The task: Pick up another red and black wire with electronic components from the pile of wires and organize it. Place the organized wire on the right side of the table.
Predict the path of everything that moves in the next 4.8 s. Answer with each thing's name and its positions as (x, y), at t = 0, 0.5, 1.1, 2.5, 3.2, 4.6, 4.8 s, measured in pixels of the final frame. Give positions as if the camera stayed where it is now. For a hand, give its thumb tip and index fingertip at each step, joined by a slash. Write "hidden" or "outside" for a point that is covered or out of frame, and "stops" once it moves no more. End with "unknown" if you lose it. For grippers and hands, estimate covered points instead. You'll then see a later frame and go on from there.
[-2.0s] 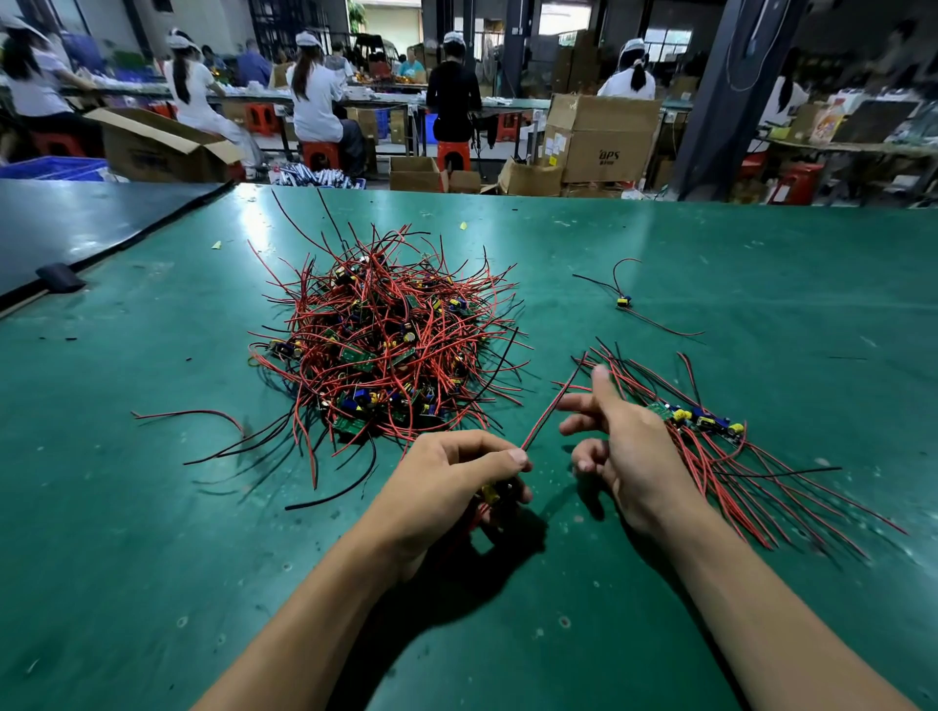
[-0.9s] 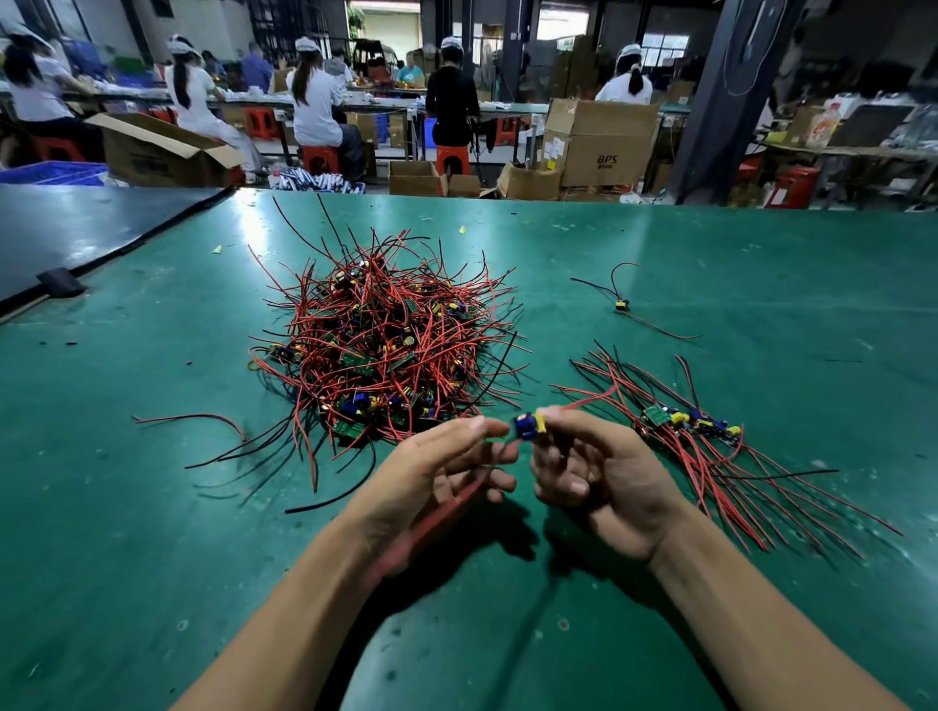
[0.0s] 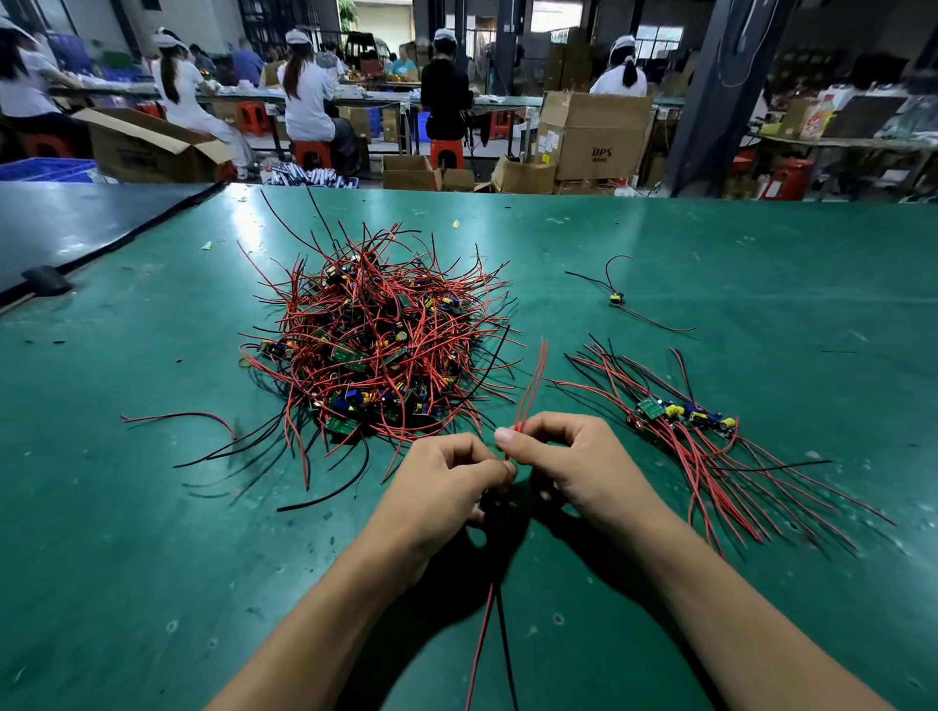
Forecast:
small circuit board with red and black wires: (497, 498) (497, 510) (499, 515) (629, 397) (589, 422) stops
left hand: (513, 470)/(506, 486) (526, 487)/(505, 499) (520, 489)/(499, 499) (485, 413)/(519, 445) (461, 430)/(456, 411) (377, 418)/(364, 394) (395, 413)/(372, 381)
right hand: (497, 432)/(511, 456) (562, 381)/(553, 404) (532, 388)/(521, 416) (615, 405)/(627, 378) (487, 455)/(490, 436) (483, 441)/(478, 445) (468, 457)/(463, 454)

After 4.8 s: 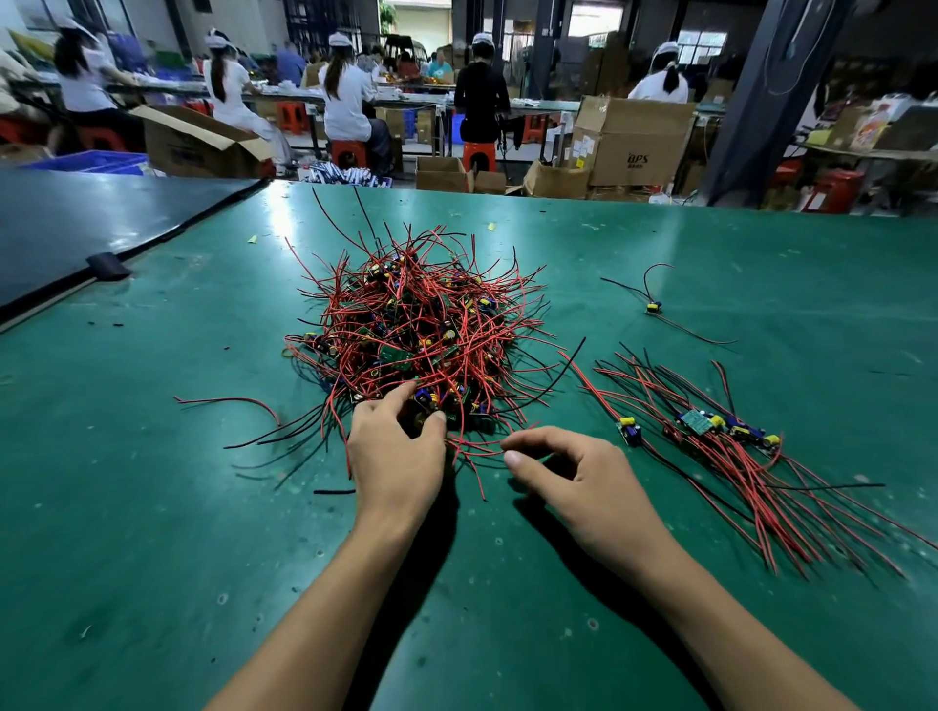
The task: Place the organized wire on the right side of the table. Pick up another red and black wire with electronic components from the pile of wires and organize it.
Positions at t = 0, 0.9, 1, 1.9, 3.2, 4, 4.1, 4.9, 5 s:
small circuit board with red and black wires: (425, 400) (526, 425) (529, 425) (562, 411) (558, 402) (542, 440) (543, 443) (550, 463) (550, 466)
left hand: (435, 410)/(413, 378) (501, 418)/(517, 399) (496, 410)/(501, 376) (524, 448)/(527, 424) (514, 405)/(516, 395) (548, 453)/(548, 442) (550, 458)/(552, 446) (547, 434)/(533, 434) (548, 439)/(530, 429)
right hand: (507, 457)/(502, 454) (520, 439)/(529, 420) (526, 433)/(537, 422) (555, 409)/(561, 413) (554, 417)/(566, 395) (543, 438)/(543, 423) (546, 438)/(546, 427) (550, 413)/(540, 398) (548, 415)/(542, 399)

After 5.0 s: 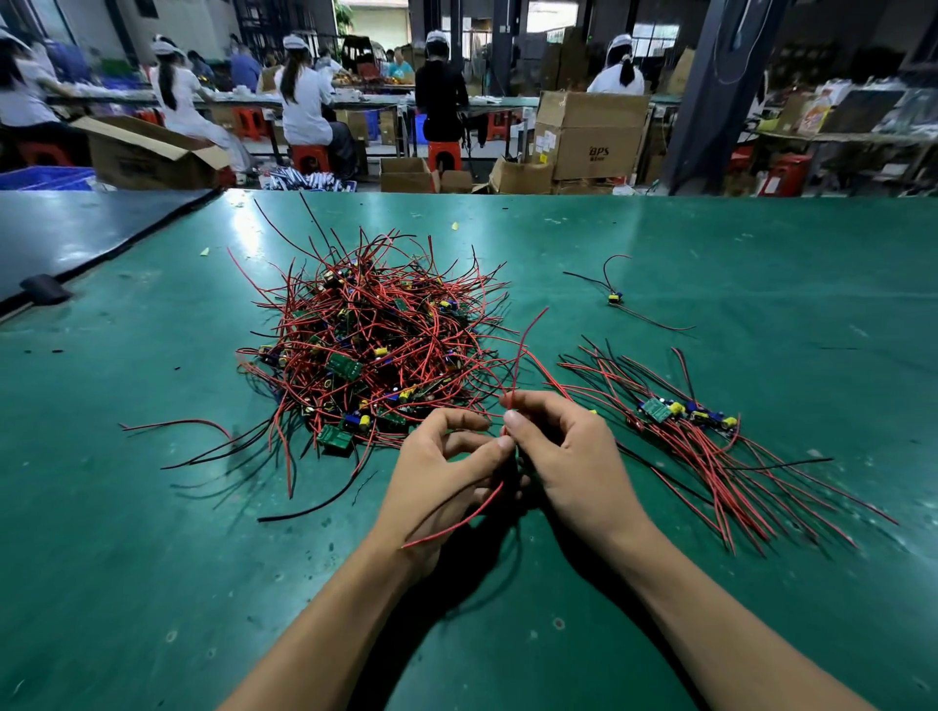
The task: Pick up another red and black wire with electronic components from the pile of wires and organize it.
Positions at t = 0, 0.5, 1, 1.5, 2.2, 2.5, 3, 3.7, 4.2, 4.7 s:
small circuit board with red and black wires: (511, 466) (502, 490) (505, 505) (511, 497) (505, 511) (501, 516) (503, 510) (500, 513) (496, 509) (491, 505)
left hand: (508, 440)/(490, 430) (508, 452)/(513, 458) (534, 475)/(531, 480) (515, 452)/(532, 454) (535, 461)/(550, 475) (531, 464)/(548, 473) (520, 451)/(533, 472) (523, 455)/(535, 473) (525, 453)/(537, 471) (522, 449)/(534, 466)
right hand: (507, 415)/(500, 399) (498, 431)/(492, 431) (546, 383)/(544, 404) (532, 383)/(522, 419) (560, 368)/(537, 411) (563, 370)/(542, 405) (520, 408)/(525, 419) (540, 383)/(528, 406) (561, 372)/(544, 392) (566, 376)/(552, 387)

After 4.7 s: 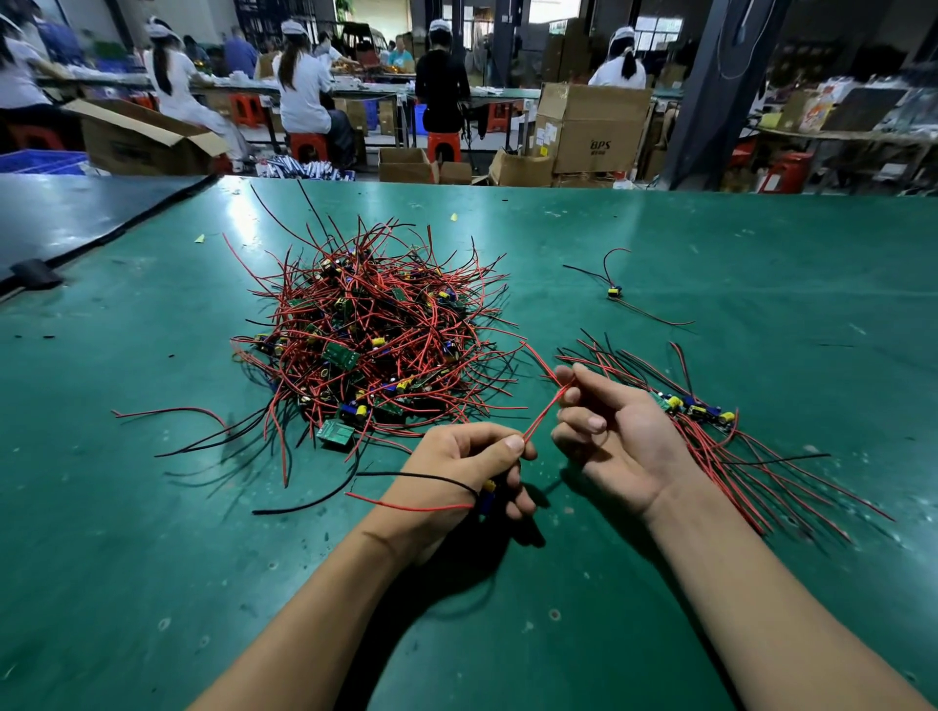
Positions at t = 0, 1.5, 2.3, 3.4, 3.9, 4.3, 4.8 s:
small circuit board with red and black wires: (488, 497) (496, 501) (492, 502) (476, 475) (461, 437) (507, 414) (504, 435)
left hand: (520, 441)/(532, 458) (527, 447)/(538, 463) (525, 451)/(537, 466) (490, 412)/(502, 423) (438, 375)/(445, 378) (487, 429)/(482, 387) (506, 405)/(523, 432)
right hand: (565, 369)/(551, 379) (571, 373)/(580, 389) (555, 380)/(566, 391) (531, 397)/(525, 421) (451, 473)/(481, 455) (516, 390)/(504, 410) (512, 409)/(497, 423)

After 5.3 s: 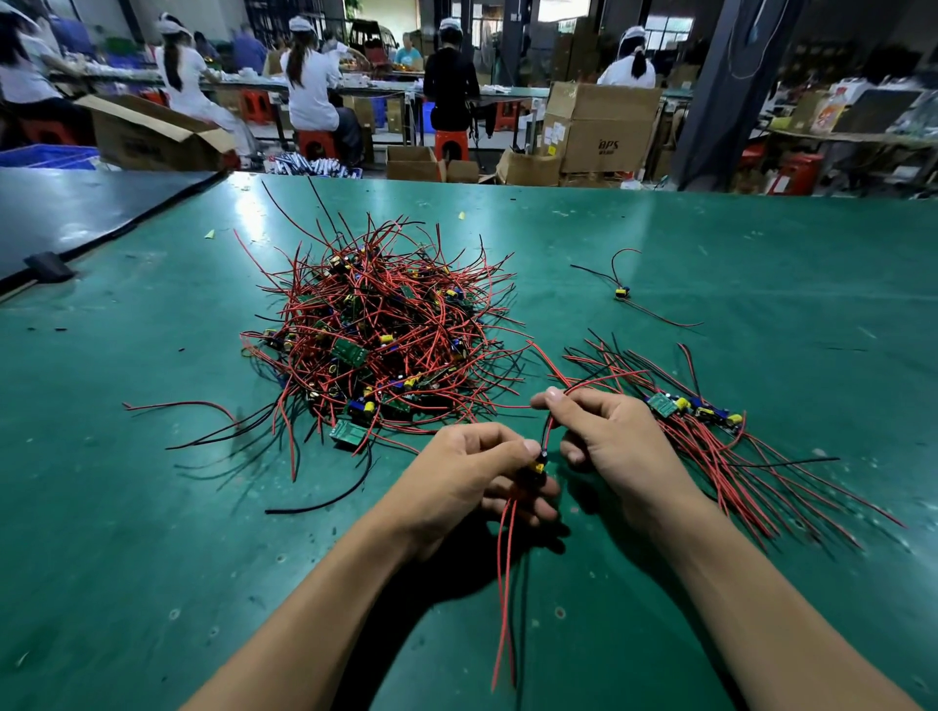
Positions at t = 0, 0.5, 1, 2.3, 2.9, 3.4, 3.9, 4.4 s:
small circuit board with red and black wires: (533, 469) (518, 487) (510, 499) hidden hidden (502, 501) (508, 461) (576, 389)
left hand: (534, 446)/(535, 460) (533, 443)/(533, 451) (554, 468)/(547, 473) (552, 459)/(539, 480) (548, 466)/(535, 484) (533, 441)/(530, 460) (455, 375)/(500, 402) (478, 397)/(491, 397)
right hand: (548, 387)/(533, 409) (526, 396)/(529, 421) (563, 377)/(575, 410) (583, 369)/(583, 404) (579, 361)/(572, 406) (586, 342)/(553, 388) (535, 376)/(532, 402) (569, 395)/(579, 370)

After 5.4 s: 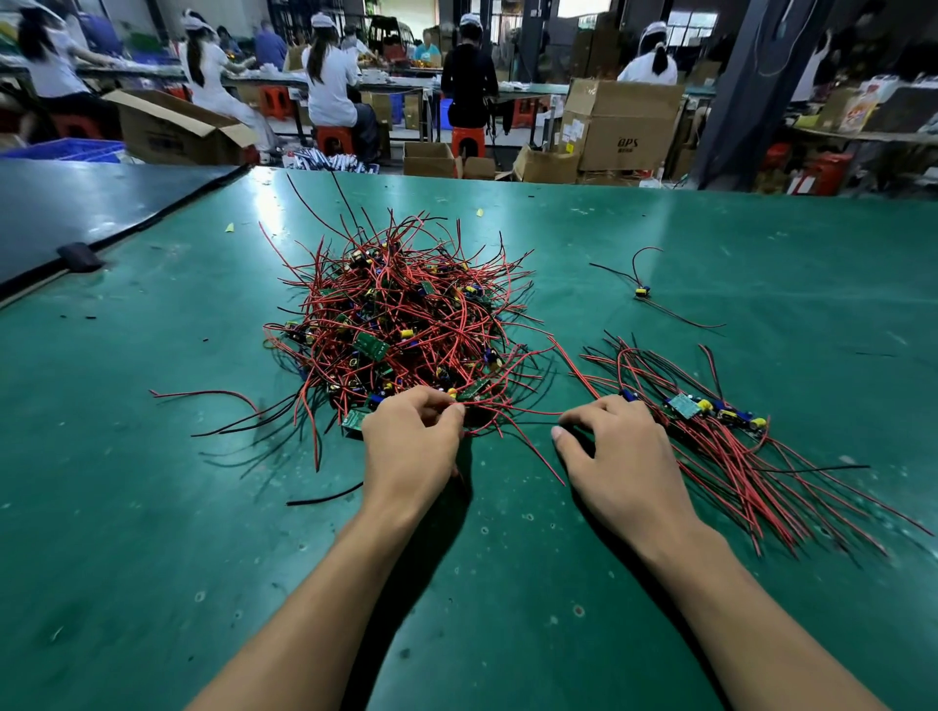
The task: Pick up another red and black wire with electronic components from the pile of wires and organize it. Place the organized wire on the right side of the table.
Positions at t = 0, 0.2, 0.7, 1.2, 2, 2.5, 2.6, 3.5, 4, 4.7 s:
small circuit board with red and black wires: (460, 393) (473, 389) (518, 386) (545, 348) (575, 377) (539, 400) (545, 395) (534, 396) (566, 427) (632, 396)
left hand: (457, 402)/(461, 407) (472, 396)/(478, 399) (553, 420)/(557, 412) (513, 418)/(495, 361) (502, 425)/(514, 391) (570, 406)/(560, 382) (568, 400)/(571, 382) (530, 401)/(536, 397) (560, 412)/(568, 440) (512, 387)/(523, 407)
right hand: (559, 425)/(562, 422) (557, 427)/(559, 424) (541, 429)/(534, 390) (591, 368)/(581, 353) (620, 373)/(609, 355) (581, 375)/(554, 363) (571, 372)/(530, 375) (568, 385)/(547, 365) (561, 388)/(534, 381) (605, 359)/(586, 371)

